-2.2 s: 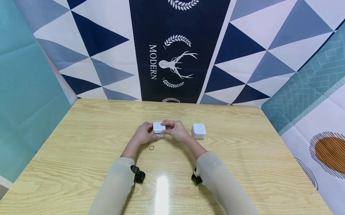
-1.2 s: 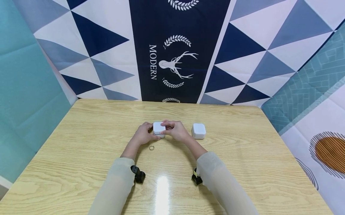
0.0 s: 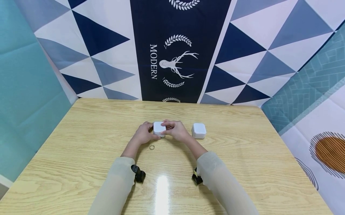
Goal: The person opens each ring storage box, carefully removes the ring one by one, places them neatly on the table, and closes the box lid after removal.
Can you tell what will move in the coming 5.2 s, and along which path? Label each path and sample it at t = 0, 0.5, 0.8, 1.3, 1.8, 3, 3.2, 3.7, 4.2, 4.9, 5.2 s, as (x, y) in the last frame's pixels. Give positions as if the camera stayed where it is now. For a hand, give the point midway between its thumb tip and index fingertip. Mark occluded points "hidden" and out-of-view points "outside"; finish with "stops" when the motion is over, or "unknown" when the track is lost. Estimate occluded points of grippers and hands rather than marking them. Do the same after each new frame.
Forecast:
left hand: (163, 130) (163, 130) (163, 130) (163, 130) (161, 128) (163, 125) (165, 125) (170, 125) (176, 126) (187, 129) (190, 130)
right hand: (167, 129) (166, 129) (167, 129) (170, 125) (175, 124) (179, 122) (181, 121) (186, 118) (193, 117) (205, 119) (208, 120)

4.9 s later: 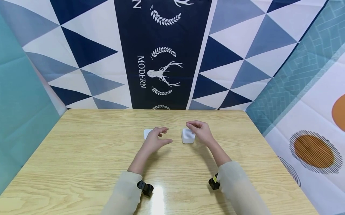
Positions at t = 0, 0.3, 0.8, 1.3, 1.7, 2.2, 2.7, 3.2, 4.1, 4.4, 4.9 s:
left hand: (176, 134) (179, 135) (185, 137) (188, 138) (188, 138) (189, 137) stops
right hand: (193, 124) (195, 125) (197, 127) (197, 130) (197, 132) stops

